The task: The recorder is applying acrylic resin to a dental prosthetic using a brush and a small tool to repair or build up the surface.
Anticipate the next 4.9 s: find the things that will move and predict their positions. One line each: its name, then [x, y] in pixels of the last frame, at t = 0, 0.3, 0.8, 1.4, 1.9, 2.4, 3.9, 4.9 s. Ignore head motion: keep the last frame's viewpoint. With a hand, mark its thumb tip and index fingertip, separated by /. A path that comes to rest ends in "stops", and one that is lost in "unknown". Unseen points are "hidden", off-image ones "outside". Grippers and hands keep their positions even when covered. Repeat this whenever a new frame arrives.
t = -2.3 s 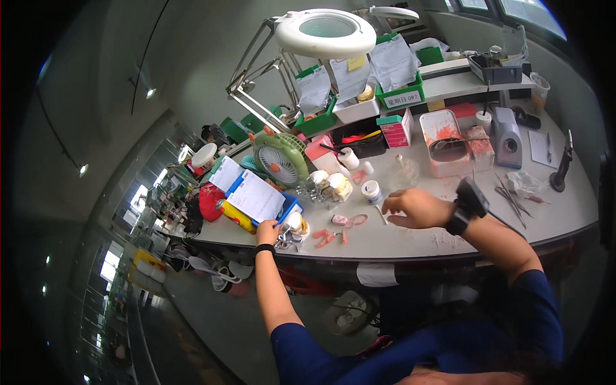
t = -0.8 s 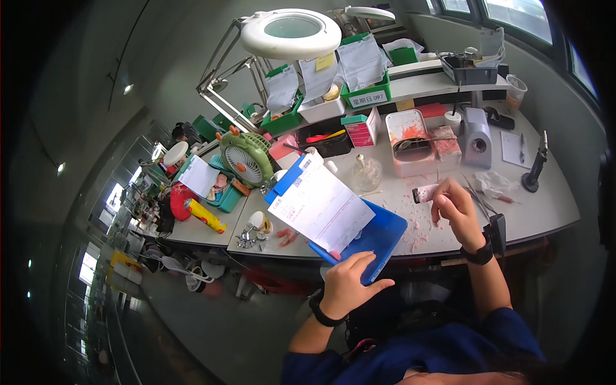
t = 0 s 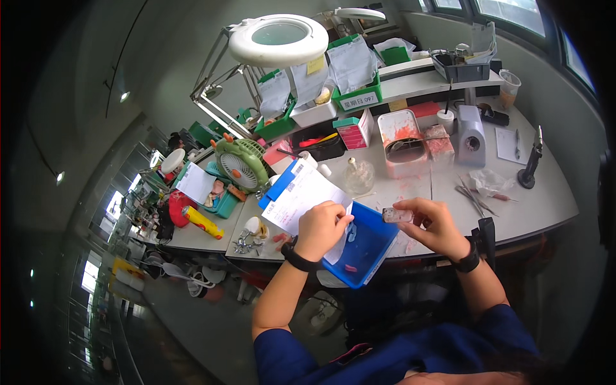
blue bin with clipped paper form: [332, 226] [331, 227] [322, 226] [328, 226] [326, 211] [183, 175] [196, 185] [194, 186]
small stamp with pink cord: [397, 216] [372, 217] [338, 220] [383, 196] [417, 198] stops
left hand: [350, 219]/[340, 220] [319, 218]/[310, 225] [308, 217]/[300, 226] [303, 222]/[300, 218] [355, 274]/[348, 275] [203, 198]/[196, 197] [207, 197]/[198, 190] [384, 213]/[384, 209]
right hand: [402, 225]/[396, 205] [377, 231]/[370, 209] [347, 232]/[339, 215] [387, 207]/[384, 189] [414, 199]/[415, 173] [438, 236]/[435, 213] [432, 248]/[431, 234] [437, 241]/[438, 230]

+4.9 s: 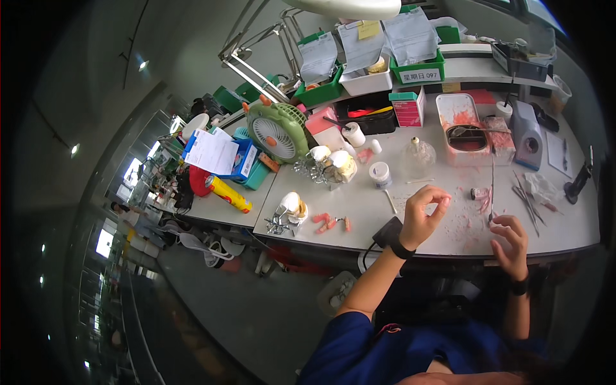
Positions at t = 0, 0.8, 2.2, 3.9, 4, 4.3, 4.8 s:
bunch of pink wax pieces: [328, 222] [334, 218] [359, 174] [365, 172] stops
left hand: [446, 204]/[445, 200] [346, 221]/[330, 213] [371, 190]/[359, 169] [331, 151]/[345, 155] [339, 153]/[351, 158] [363, 159]/[369, 165] [356, 152]/[361, 159]
right hand: [492, 243]/[495, 231] [520, 225]/[514, 218] [500, 247]/[498, 235] [460, 83]/[461, 73] [456, 81]/[457, 66] [439, 81]/[439, 64] [449, 74]/[453, 66]

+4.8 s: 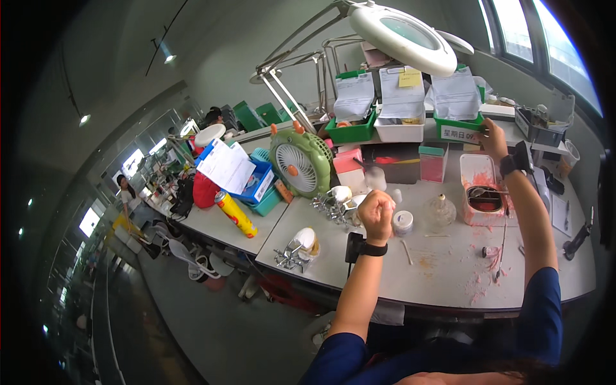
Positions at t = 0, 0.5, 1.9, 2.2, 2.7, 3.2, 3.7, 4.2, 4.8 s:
green bin with clipped paper form: [457, 106] [523, 151] [318, 248] [289, 249] [280, 251] [280, 246] stops
pink denture on white plaster model: hidden hidden [337, 303] [309, 299] [292, 284] [291, 281] [296, 281] [295, 278] [299, 268]
metal articulator with plaster cast: [299, 249] [303, 246] hidden [338, 227] stops
left hand: [389, 200]/[390, 207] [314, 246]/[293, 236] [345, 257]/[339, 245] [362, 278]/[357, 266] [295, 311]/[264, 297] [288, 303]/[267, 285] [292, 291]/[289, 284] [294, 284]/[286, 285] [300, 285]/[288, 279]
right hand: [477, 135]/[482, 127] [555, 200]/[558, 191] [384, 311]/[393, 298] [354, 301]/[360, 291] [323, 280]/[325, 271] [407, 287]/[405, 274] [446, 291]/[446, 284] [439, 298]/[440, 293] [435, 297]/[438, 294]

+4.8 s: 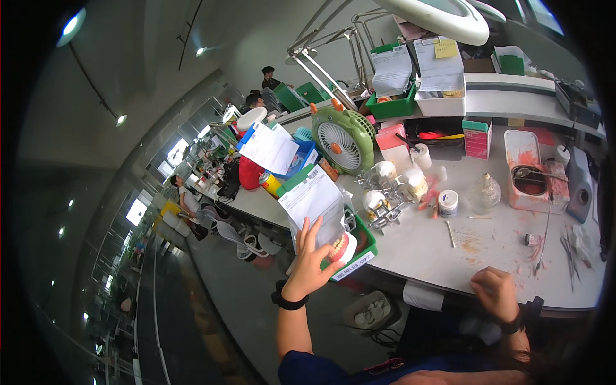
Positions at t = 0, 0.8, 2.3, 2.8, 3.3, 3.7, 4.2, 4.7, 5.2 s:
pink denture on white plaster model: [342, 247] [465, 197] [507, 211] [510, 212] [498, 211] [505, 215] [502, 219] [501, 224] [497, 214]
long metal wax spatula: [544, 244] [544, 244] [594, 187] [595, 186] hidden [596, 195] [592, 193] [594, 191] [563, 182]
left hand: [342, 264]/[330, 258] [475, 232]/[458, 186] [509, 237]/[505, 193] [502, 217]/[507, 193] [484, 204]/[498, 190] [492, 212]/[503, 192] [503, 245]/[496, 187] [502, 249]/[504, 208] [504, 240]/[498, 193]
right hand: [474, 284]/[477, 281] [567, 199]/[566, 192] [596, 179]/[593, 179] [593, 179]/[590, 179] [598, 179]/[591, 189] [590, 190]/[589, 193] [587, 188]/[587, 193] [587, 185]/[590, 190] [554, 174]/[552, 181]

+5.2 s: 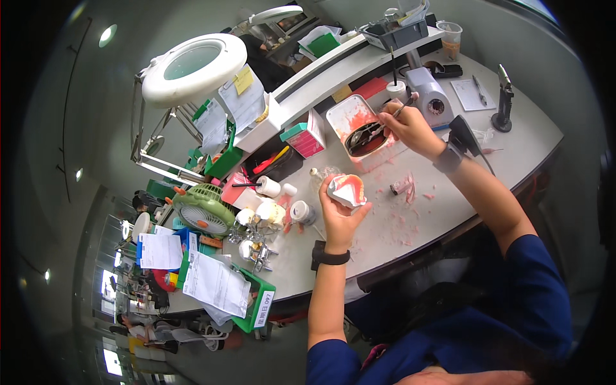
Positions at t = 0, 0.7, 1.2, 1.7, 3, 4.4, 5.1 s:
pink denture on white plaster model: [346, 192] [341, 188] [343, 191] [343, 191] [333, 192] stops
long metal wax spatula: [396, 116] [397, 130] [386, 154] [382, 155] [380, 135] [377, 153] [367, 172]
left hand: [368, 207]/[334, 175] [360, 201]/[323, 174] [358, 205]/[326, 172] [359, 207]/[327, 172] [347, 206]/[316, 174] [352, 207]/[318, 175] [356, 206]/[317, 176]
right hand: [383, 115]/[387, 122] [396, 119]/[390, 129] [381, 142]/[378, 155] [372, 151]/[373, 165] [376, 132]/[381, 139] [363, 156]/[365, 167] [359, 182]/[364, 180]

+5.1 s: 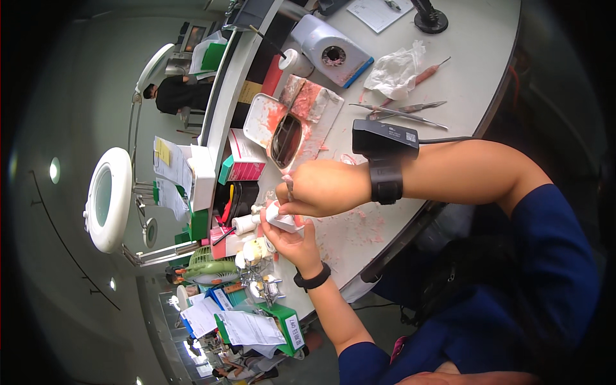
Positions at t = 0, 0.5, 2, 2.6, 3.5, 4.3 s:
pink denture on white plaster model: [283, 218] [282, 214] [285, 211] [282, 214] [285, 210] [291, 201]
long metal wax spatula: [290, 193] [285, 172] [292, 168] [295, 197] [299, 123] [307, 183]
left hand: [311, 218]/[260, 209] [306, 217]/[258, 210] [311, 215]/[260, 208] [315, 213]/[264, 208] [311, 209]/[264, 207] [315, 201]/[270, 200]
right hand: [284, 212]/[294, 201] [276, 184]/[290, 177] [282, 184]/[295, 185] [287, 215]/[293, 203] [290, 128]/[298, 129] [298, 192]/[306, 190]

